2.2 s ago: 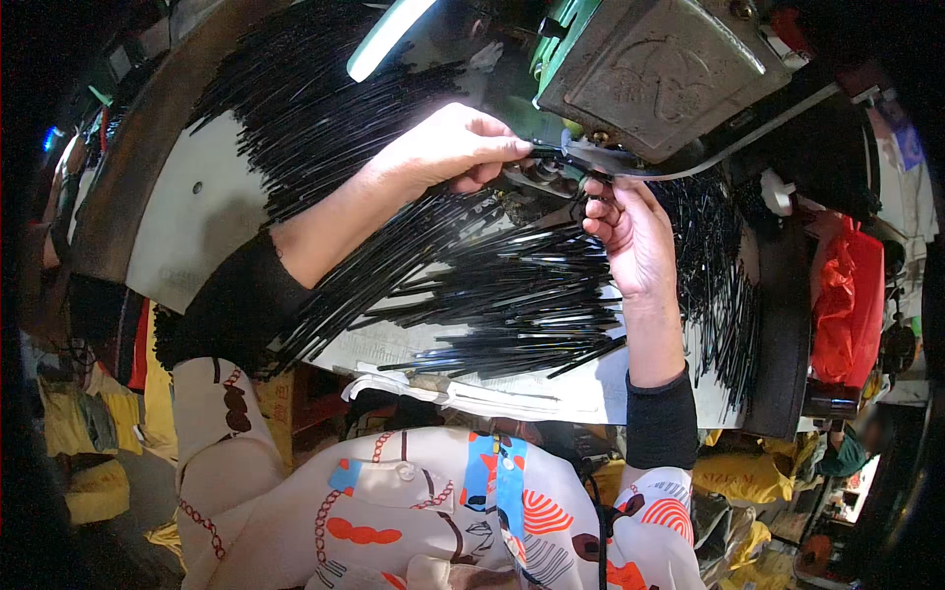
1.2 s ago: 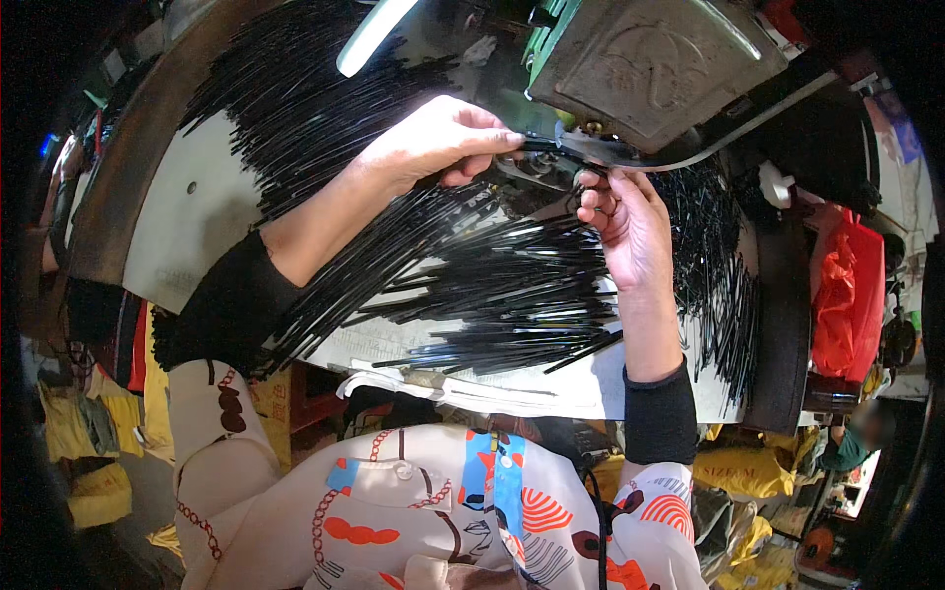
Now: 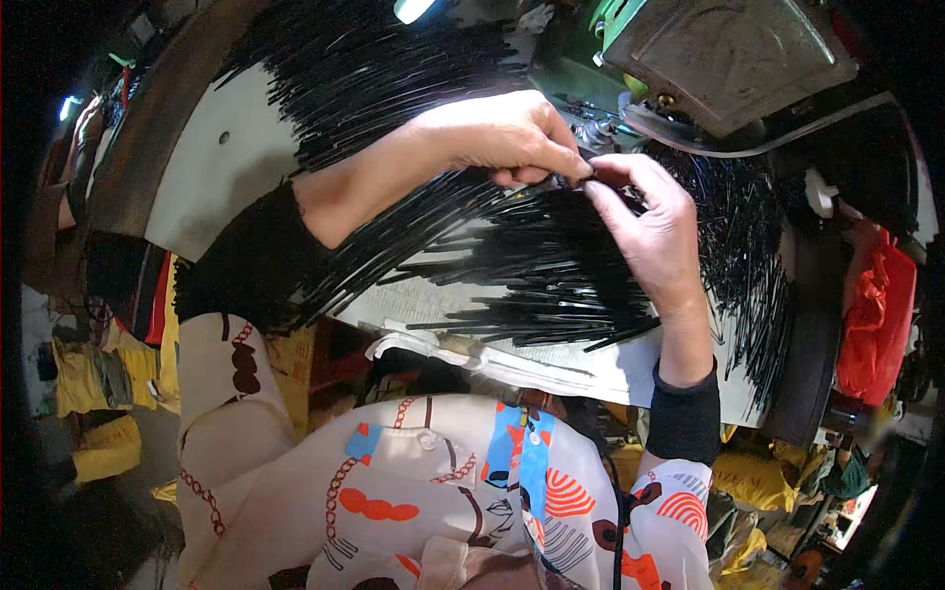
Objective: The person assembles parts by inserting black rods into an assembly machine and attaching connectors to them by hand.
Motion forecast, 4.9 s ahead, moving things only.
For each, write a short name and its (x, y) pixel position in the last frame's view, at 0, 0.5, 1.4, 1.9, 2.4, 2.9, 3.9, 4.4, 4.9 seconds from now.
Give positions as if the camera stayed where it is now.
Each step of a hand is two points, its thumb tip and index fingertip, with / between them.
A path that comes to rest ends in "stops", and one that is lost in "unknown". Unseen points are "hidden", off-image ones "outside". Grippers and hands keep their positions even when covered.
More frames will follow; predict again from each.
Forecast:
black hinged umbrella rib assembly: (588, 177) (616, 205) (592, 235) (584, 224) (588, 227) (604, 231) (592, 219) (587, 220) (581, 215)
thin black rib with connector: hidden hidden (483, 217) hidden hidden hidden (523, 228) (511, 228) (513, 230)
left hand: (589, 174)/(567, 182) (531, 154)/(522, 144) (594, 138)/(593, 133) (607, 131)/(605, 122) (606, 123)/(584, 141) (609, 135)/(591, 154) (611, 127)/(584, 151) stops
right hand: (598, 187)/(600, 167) (608, 192)/(598, 183) (588, 199)/(582, 177) (592, 182)/(585, 163) (604, 173)/(589, 163) (610, 165)/(599, 170) (604, 152)/(598, 164) stops

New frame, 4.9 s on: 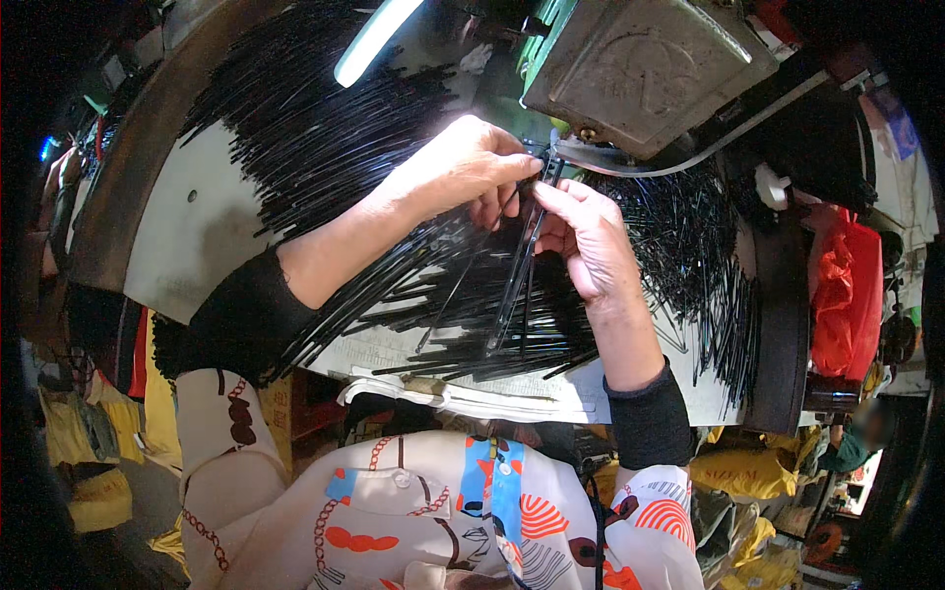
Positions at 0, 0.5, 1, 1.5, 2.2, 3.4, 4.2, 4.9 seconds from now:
black hinged umbrella rib assembly: (524, 251) (530, 255) (528, 261) (674, 292) hidden hidden hidden hidden
thin black rib with connector: (462, 273) (483, 272) (476, 278) hidden hidden hidden hidden hidden
short black strut: hidden hidden hidden hidden (548, 236) (507, 210) (518, 232) (520, 218)
thin hooked wire: hidden hidden hidden hidden (628, 250) (568, 212) (546, 201) (555, 187)
left hand: (542, 164)/(522, 185) (542, 167)/(523, 187) (547, 169)/(525, 187) (534, 212)/(517, 210) (529, 225)/(519, 220) (524, 207)/(537, 211) (524, 184)/(514, 204) (529, 166)/(523, 190)
right hand: (545, 185)/(537, 197) (546, 183)/(537, 190) (548, 183)/(537, 191) (668, 254)/(650, 257) (633, 258)/(638, 241) (573, 223)/(573, 218) (555, 221)/(543, 210) (562, 204)/(551, 197)

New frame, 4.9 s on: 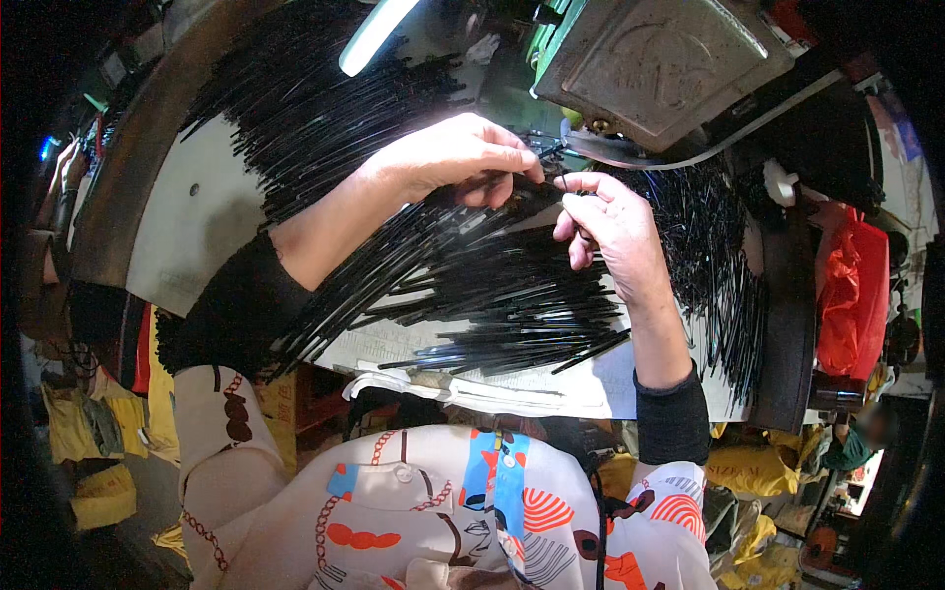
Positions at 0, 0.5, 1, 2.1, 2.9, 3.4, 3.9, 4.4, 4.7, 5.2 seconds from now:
short black strut: (529, 211) (565, 210) (599, 227) (546, 252) (554, 250) (554, 252) (556, 257) (522, 224) (542, 201) (548, 177)
black channel rod: hidden hidden (412, 152) (436, 196) (452, 193) (451, 197) (454, 194) (482, 202) (499, 197) (509, 149)
left hand: (539, 158)/(532, 182) (558, 179)/(558, 197) (461, 129)/(454, 115) (514, 156)/(510, 163) (529, 158)/(528, 170) (530, 161)/(530, 176) (533, 163)/(527, 180) (532, 197)/(518, 203) (526, 200)/(507, 210) (522, 150)/(507, 172)
right hand: (571, 197)/(560, 190) (624, 177)/(612, 170) (639, 178)/(622, 168) (540, 204)/(527, 190) (551, 200)/(536, 183) (550, 200)/(536, 187) (552, 203)/(531, 192) (546, 215)/(534, 213) (587, 192)/(562, 176) (612, 173)/(596, 168)

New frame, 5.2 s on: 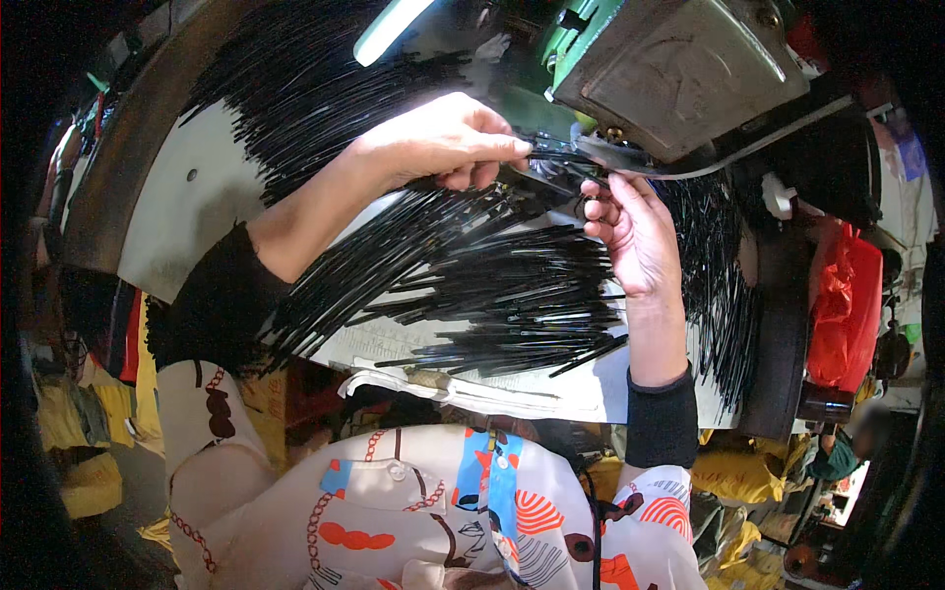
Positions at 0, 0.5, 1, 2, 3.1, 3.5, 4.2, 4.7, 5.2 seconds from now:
short black strut: (554, 180) (559, 177) (558, 183) hidden hidden hidden hidden hidden (571, 256)
black channel rod: (517, 149) (528, 143) (528, 150) (551, 237) (546, 267) stops
thin black rib with connector: hidden hidden hidden hidden (439, 269) (448, 260) (453, 261) (467, 271) (482, 282)
left hand: (531, 151)/(513, 172) (544, 138)/(529, 159) (545, 145)/(530, 166) (447, 220)/(446, 207) (538, 165)/(541, 156) (555, 161)/(555, 146) (560, 162)/(558, 148) (556, 158)/(539, 176) (563, 170)/(541, 190)
right hand: (618, 179)/(601, 173) (628, 174)/(610, 167) (621, 180)/(605, 173) (551, 242)/(540, 229) (544, 246)/(535, 221) (544, 233)/(537, 205) (542, 232)/(537, 202) (551, 221)/(543, 208) (558, 208)/(552, 197)

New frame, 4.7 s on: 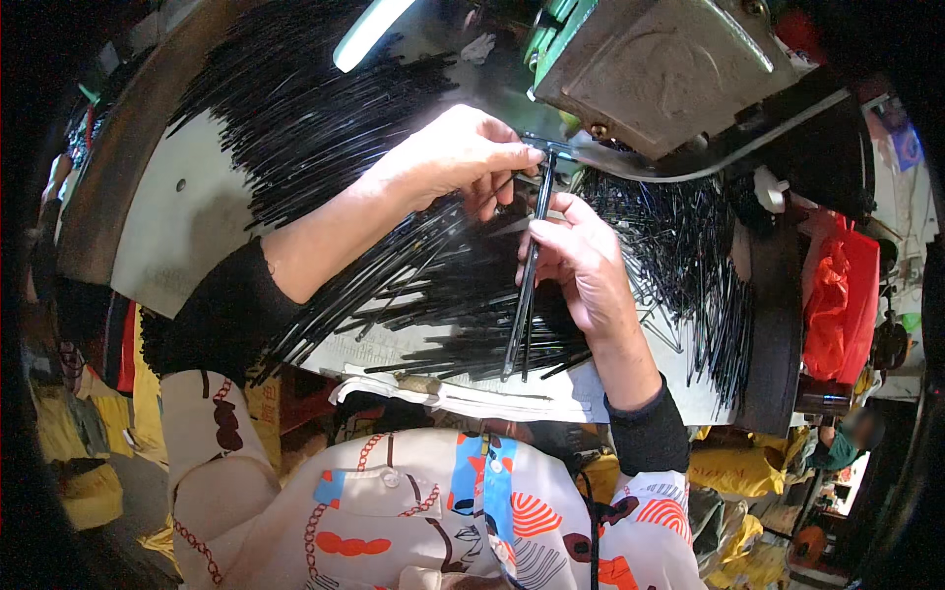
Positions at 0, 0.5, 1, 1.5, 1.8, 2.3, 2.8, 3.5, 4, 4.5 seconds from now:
short black strut: hidden (560, 257) (566, 249) (566, 251) (564, 251) (564, 251) (558, 264) (559, 234) (561, 224) (582, 234)
black channel rod: (530, 265) (534, 264) (533, 260) (533, 258) (529, 259) (530, 257) (530, 260) (585, 277) (588, 272) (605, 279)
thin black rib with connector: (456, 275) (471, 285) (469, 277) (471, 272) (476, 267) (474, 276) (475, 281) hidden hidden hidden
bunch of black ribs with connectors: (365, 276) (365, 276) (365, 276) (365, 276) (365, 276) (365, 276) (365, 276) (348, 284) (339, 212) (341, 220)
left hand: (543, 159)/(526, 177) (550, 171)/(529, 191) (551, 164)/(531, 188) (546, 163)/(526, 188) (549, 167)/(528, 194) (552, 165)/(531, 187) (553, 164)/(529, 185) (394, 266)/(417, 199) (371, 225)/(391, 178) (391, 260)/(414, 196)
right hand: (539, 222)/(531, 209) (546, 209)/(540, 198) (545, 201)/(538, 192) (548, 204)/(541, 190) (544, 200)/(539, 189) (546, 194)/(537, 191) (547, 194)/(535, 193) (553, 208)/(527, 209) (558, 208)/(528, 207) (583, 223)/(553, 221)

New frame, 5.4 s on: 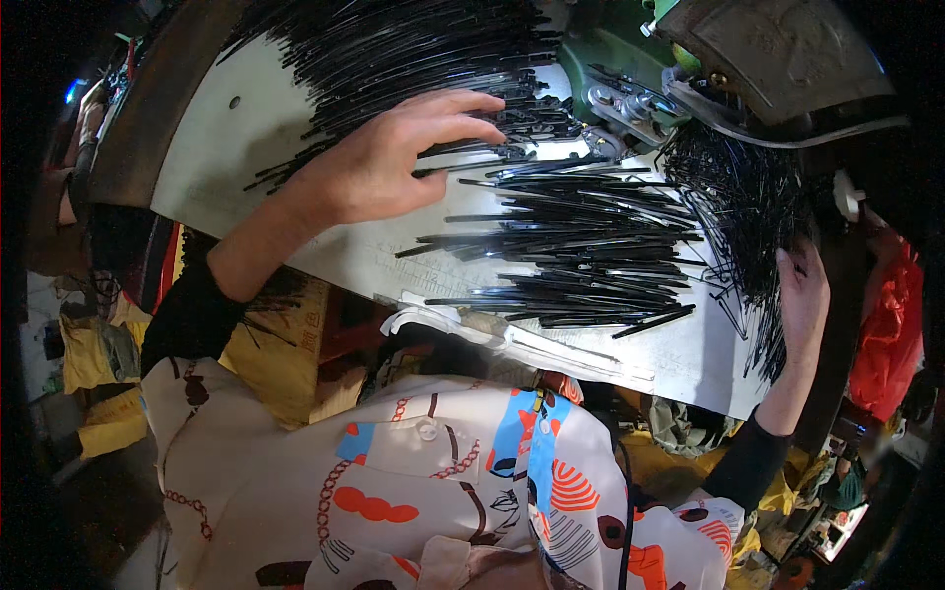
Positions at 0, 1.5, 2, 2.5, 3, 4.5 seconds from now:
bunch of black ribs with connectors: (413, 140) (422, 115) stops
short black strut: hidden (630, 164) (634, 143) (555, 136) (578, 123) (552, 146)
thin hooked wire: hidden hidden hidden hidden (712, 221) (665, 167)
left hand: (427, 168)/(493, 136) (580, 151)/(579, 137) (580, 140)/(600, 110) (580, 103)/(589, 80) (585, 115)/(590, 89) (621, 129)/(601, 144)
right hand: (785, 252)/(799, 238) (687, 193)/(689, 184) (690, 198)/(696, 193) (692, 203)/(691, 186) (725, 222)/(725, 214) (682, 172)/(683, 164)

